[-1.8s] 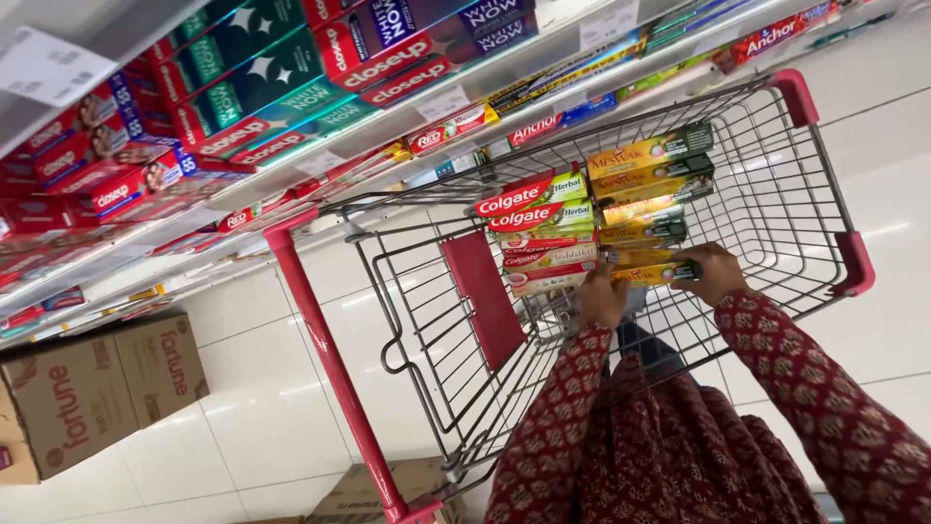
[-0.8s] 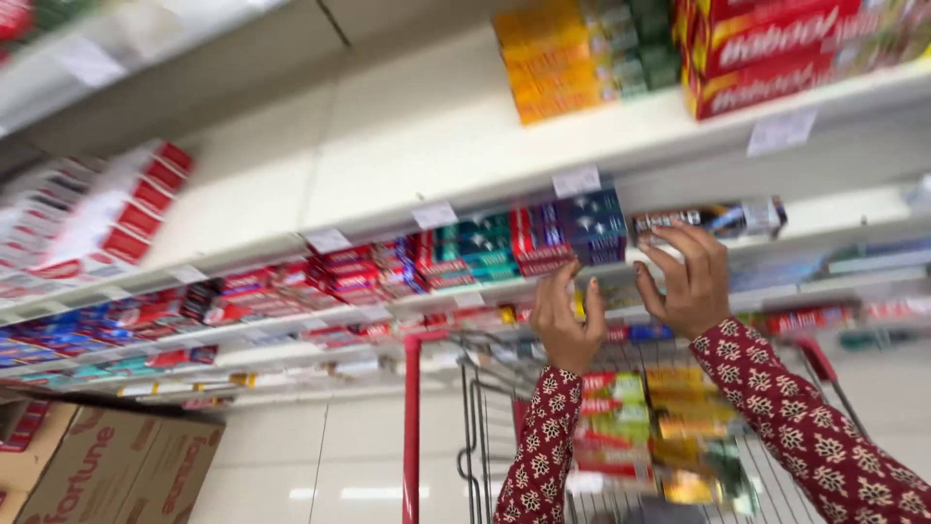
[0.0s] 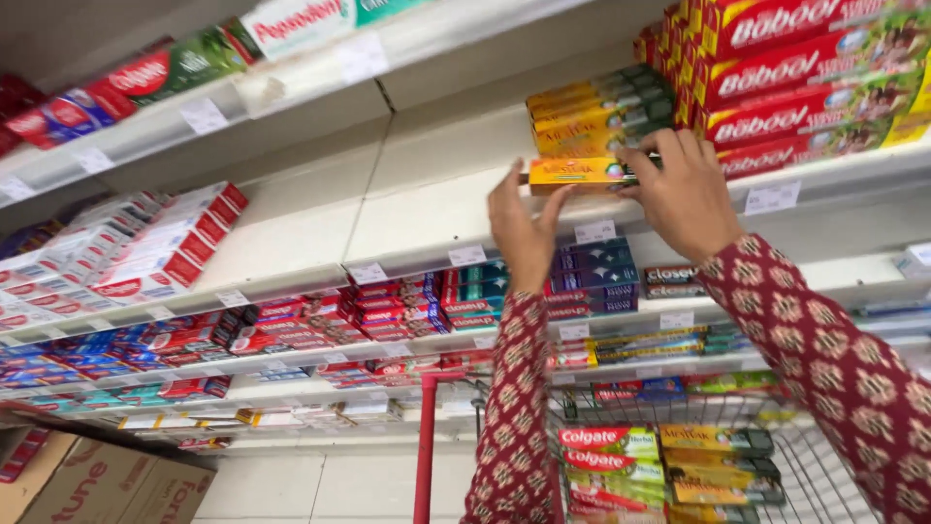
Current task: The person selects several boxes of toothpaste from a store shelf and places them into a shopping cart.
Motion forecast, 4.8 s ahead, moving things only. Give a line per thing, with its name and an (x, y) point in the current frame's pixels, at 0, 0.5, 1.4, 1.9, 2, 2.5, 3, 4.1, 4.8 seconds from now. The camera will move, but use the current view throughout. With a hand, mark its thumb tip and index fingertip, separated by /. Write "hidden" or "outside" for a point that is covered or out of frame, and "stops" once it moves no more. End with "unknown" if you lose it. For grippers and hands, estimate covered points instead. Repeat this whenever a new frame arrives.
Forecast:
yellow Meswak toothpaste box: (588, 172) (675, 481) outside hidden hidden hidden hidden hidden hidden
yellow Meswak toothpaste box: (598, 143) (598, 143) (598, 143) (598, 143) (598, 143) (584, 141) (647, 367) outside hidden
left hand: (569, 190)/(517, 163) (651, 490)/(620, 457) outside/(628, 501) (592, 307)/(582, 289) (578, 259)/(566, 244) (544, 150)/(512, 114) (593, 393)/(564, 362) outside (578, 243)/(563, 218)
right hand: (628, 192)/(625, 155) (706, 503)/(696, 464) outside/(725, 521) (648, 289)/(649, 285) (627, 236)/(621, 224) (611, 125)/(610, 100) (667, 387)/(672, 369) outside (628, 217)/(614, 194)

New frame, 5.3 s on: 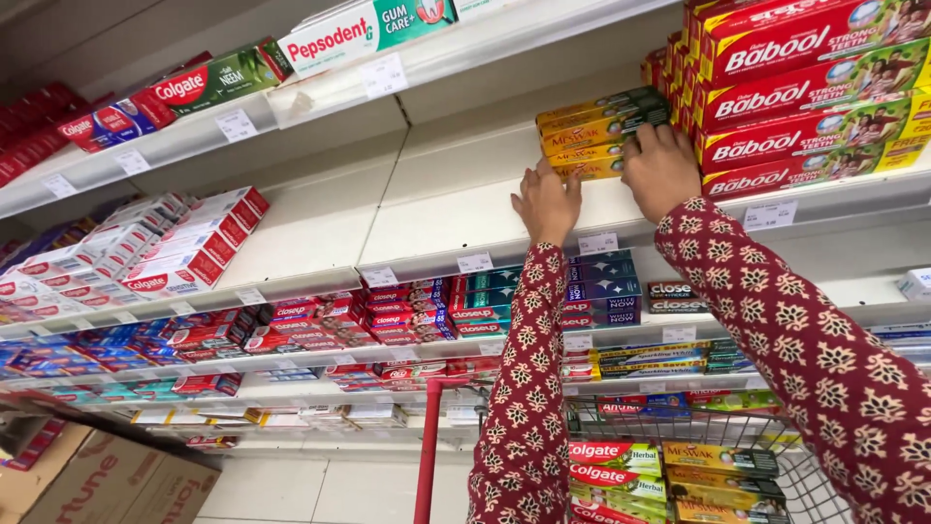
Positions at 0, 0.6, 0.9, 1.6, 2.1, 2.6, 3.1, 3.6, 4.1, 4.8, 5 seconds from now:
yellow Meswak toothpaste box: (608, 164) (617, 261) (664, 451) outside hidden hidden hidden hidden hidden hidden hidden
pair of yellow Meswak toothpaste boxes: (602, 140) hidden hidden hidden hidden (598, 141) (588, 139) (586, 144) (582, 167) outside outside
left hand: (576, 176)/(545, 157) (569, 276)/(547, 241) (622, 469)/(605, 433) outside (665, 427)/(651, 402) (567, 150)/(540, 134) (548, 154)/(533, 141) (558, 160)/(537, 141) (537, 189)/(519, 164) outside outside
right hand: (628, 180)/(634, 149) (637, 280)/(652, 264) (694, 481)/(693, 455) outside (691, 425)/(701, 402) (614, 155)/(605, 118) (622, 146)/(609, 123) (616, 144)/(611, 120) (646, 163)/(632, 130) outside outside

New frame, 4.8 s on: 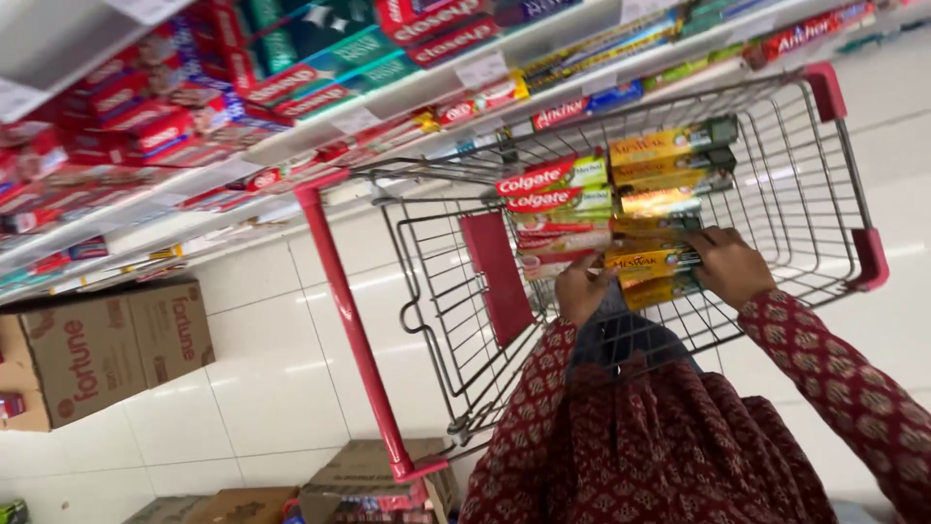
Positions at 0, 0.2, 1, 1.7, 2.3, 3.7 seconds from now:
pair of yellow Meswak toothpaste boxes: (653, 263) (660, 280) (690, 284) (690, 284) (690, 284) hidden
yellow Meswak toothpaste box: hidden hidden hidden outside (605, 100) (683, 275)
left hand: (616, 268)/(606, 249) (631, 292)/(623, 283) outside outside (538, 146)/(488, 104) (604, 70)/(606, 43)
right hand: (699, 271)/(686, 234) (707, 287)/(690, 265) outside unknown

